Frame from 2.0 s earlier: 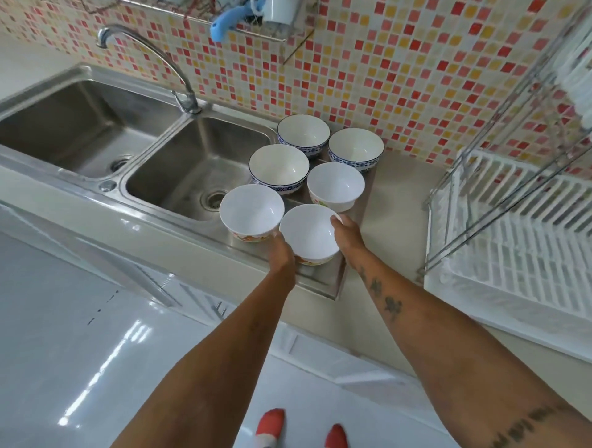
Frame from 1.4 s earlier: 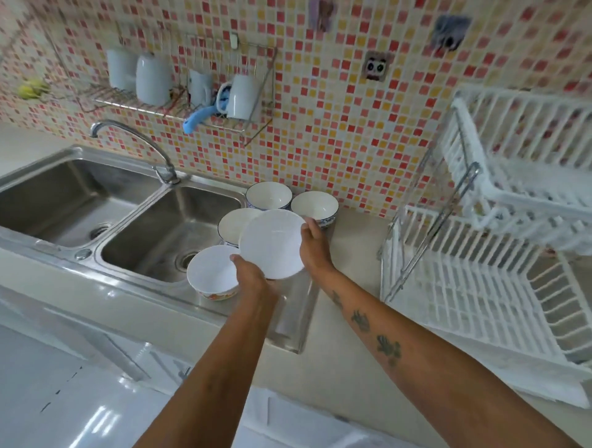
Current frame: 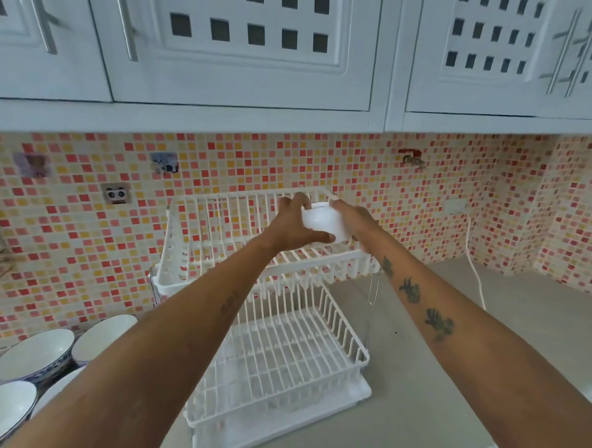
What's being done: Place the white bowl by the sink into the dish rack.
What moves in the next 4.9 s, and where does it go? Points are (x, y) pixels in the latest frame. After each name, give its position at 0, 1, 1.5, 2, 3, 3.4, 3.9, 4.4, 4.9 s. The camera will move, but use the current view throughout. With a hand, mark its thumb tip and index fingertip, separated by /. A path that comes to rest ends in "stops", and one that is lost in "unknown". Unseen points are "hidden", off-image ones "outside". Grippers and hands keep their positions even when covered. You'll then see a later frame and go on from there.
white bowl with orange print: (324, 223) (317, 243) (317, 243) (317, 243) (317, 243) (317, 243) (317, 243) (317, 243) hidden
white bowl with orange print: outside outside outside outside outside outside (169, 195) (315, 195) (326, 224)
left hand: (331, 238)/(310, 207) (239, 210)/(229, 208) outside outside outside outside unknown
right hand: (332, 203)/(334, 216) (268, 194)/(262, 204) outside outside outside outside (219, 198)/(213, 155) (335, 164)/(336, 190) (331, 212)/(340, 215)

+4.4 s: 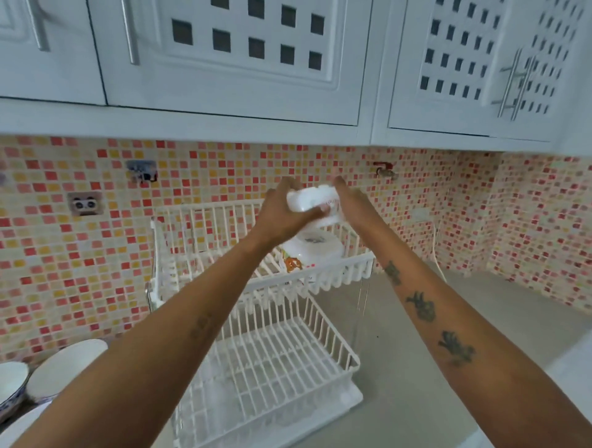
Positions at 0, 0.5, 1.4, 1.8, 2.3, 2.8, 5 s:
white bowl with orange print: (314, 204) (321, 232) (302, 252) stops
white bowl with cartoon print: (23, 425) (23, 425) (23, 425) (23, 425) (23, 425) (29, 443) (248, 208)
left hand: (327, 207)/(303, 190) (333, 253)/(313, 223) (291, 228)/(279, 206) (47, 223)/(44, 231) outside outside (224, 185)/(232, 193)
right hand: (334, 174)/(330, 199) (325, 220)/(331, 223) (293, 206)/(302, 192) (87, 209)/(106, 181) outside/(15, 361) (41, 418)/(54, 415) (297, 176)/(267, 190)

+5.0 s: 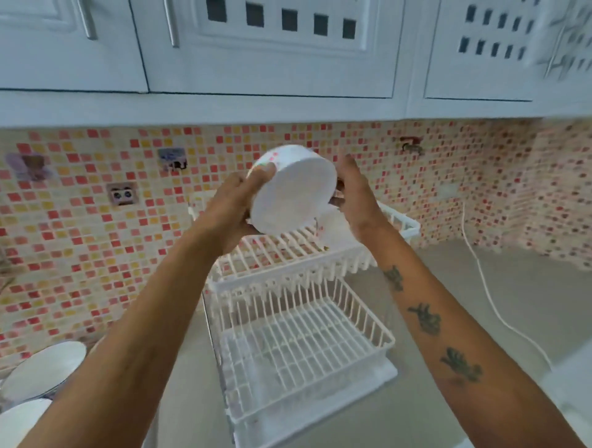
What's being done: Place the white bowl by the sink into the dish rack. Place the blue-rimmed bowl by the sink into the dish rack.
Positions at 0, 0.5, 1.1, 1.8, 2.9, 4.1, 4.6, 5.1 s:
white bowl with cartoon print: (292, 188) (363, 202) (362, 218) (346, 222) stops
blue-rimmed patterned bowl: (20, 421) (20, 421) (20, 421) (20, 421) (20, 421) (15, 446) (26, 375) (71, 214)
left hand: (269, 166)/(272, 175) (371, 224)/(348, 185) (360, 239)/(343, 203) (301, 182)/(283, 186) outside outside outside unknown
right hand: (339, 154)/(309, 170) (365, 182)/(364, 189) (361, 201)/(362, 205) (334, 172)/(340, 161) (16, 396)/(46, 379) (50, 434)/(34, 431) (70, 364)/(64, 347) (146, 212)/(118, 169)

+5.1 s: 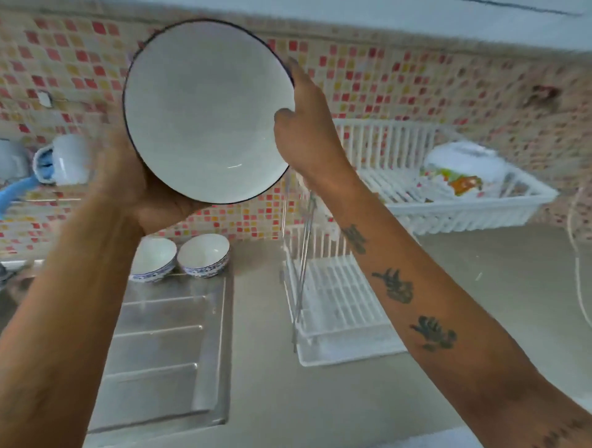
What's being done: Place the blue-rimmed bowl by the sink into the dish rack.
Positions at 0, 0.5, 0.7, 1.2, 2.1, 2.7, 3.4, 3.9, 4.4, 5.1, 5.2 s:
blue-rimmed patterned bowl: (209, 112) (416, 114) (404, 138) (375, 178) (369, 196) stops
blue-rimmed patterned bowl: (204, 255) (204, 255) (204, 255) (204, 255) (204, 255) (204, 255) (204, 251) (207, 254) (202, 233) (220, 90) (269, 86)
right hand: (285, 119)/(264, 67) (508, 53)/(455, 80) (464, 75)/(419, 129) (387, 149)/(380, 163) (390, 105)/(380, 98) (174, 203)/(175, 202) (215, 252)/(232, 254) (225, 261)/(229, 250) (230, 239)/(230, 217) (299, 79)/(290, 21) (344, 82)/(334, 20)

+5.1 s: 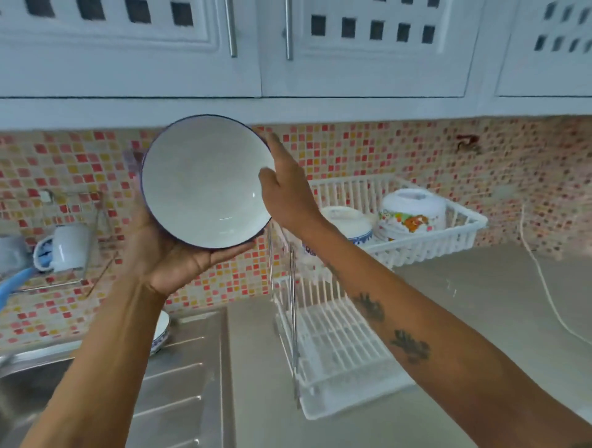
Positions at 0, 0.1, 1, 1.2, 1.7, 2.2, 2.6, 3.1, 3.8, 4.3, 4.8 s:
blue-rimmed patterned bowl: (209, 182) (248, 176) (363, 205) (359, 210) (353, 222) (352, 220) (344, 229) stops
blue-rimmed patterned bowl: (159, 331) (159, 331) (159, 331) (159, 331) (159, 331) (159, 331) (159, 331) (159, 331) (140, 332) (143, 333) (155, 308)
left hand: (163, 179)/(228, 192) (194, 167)/(257, 179) (372, 222)/(335, 183) (371, 226)/(334, 190) (367, 239)/(330, 203) (372, 226)/(328, 193) (243, 218)/(237, 229) (88, 320)/(89, 332) (112, 338)/(113, 350) (123, 351)/(119, 336) (131, 338)/(129, 306)
right hand: (267, 167)/(255, 130) (299, 166)/(286, 127) (350, 177)/(352, 193) (349, 183)/(348, 195) (344, 198)/(343, 210) (349, 194)/(346, 200) (294, 158)/(285, 158) (138, 274)/(140, 279) (146, 319)/(169, 317) (157, 329)/(160, 317) (177, 306)/(176, 286)

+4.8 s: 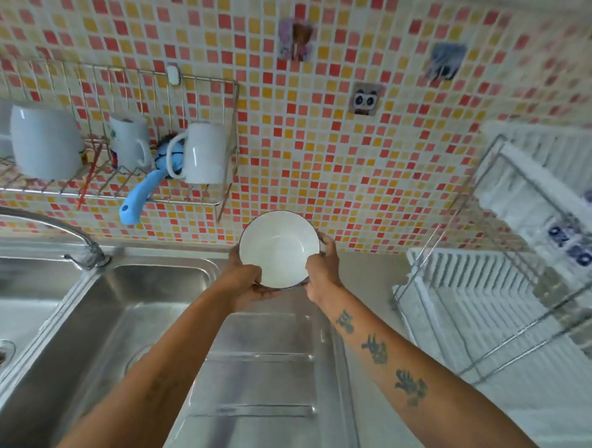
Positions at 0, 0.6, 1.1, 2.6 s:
blue-rimmed patterned bowl: (279, 249) outside outside outside
left hand: (263, 283)/(256, 241) outside unknown
right hand: (312, 258)/(312, 233) outside outside outside

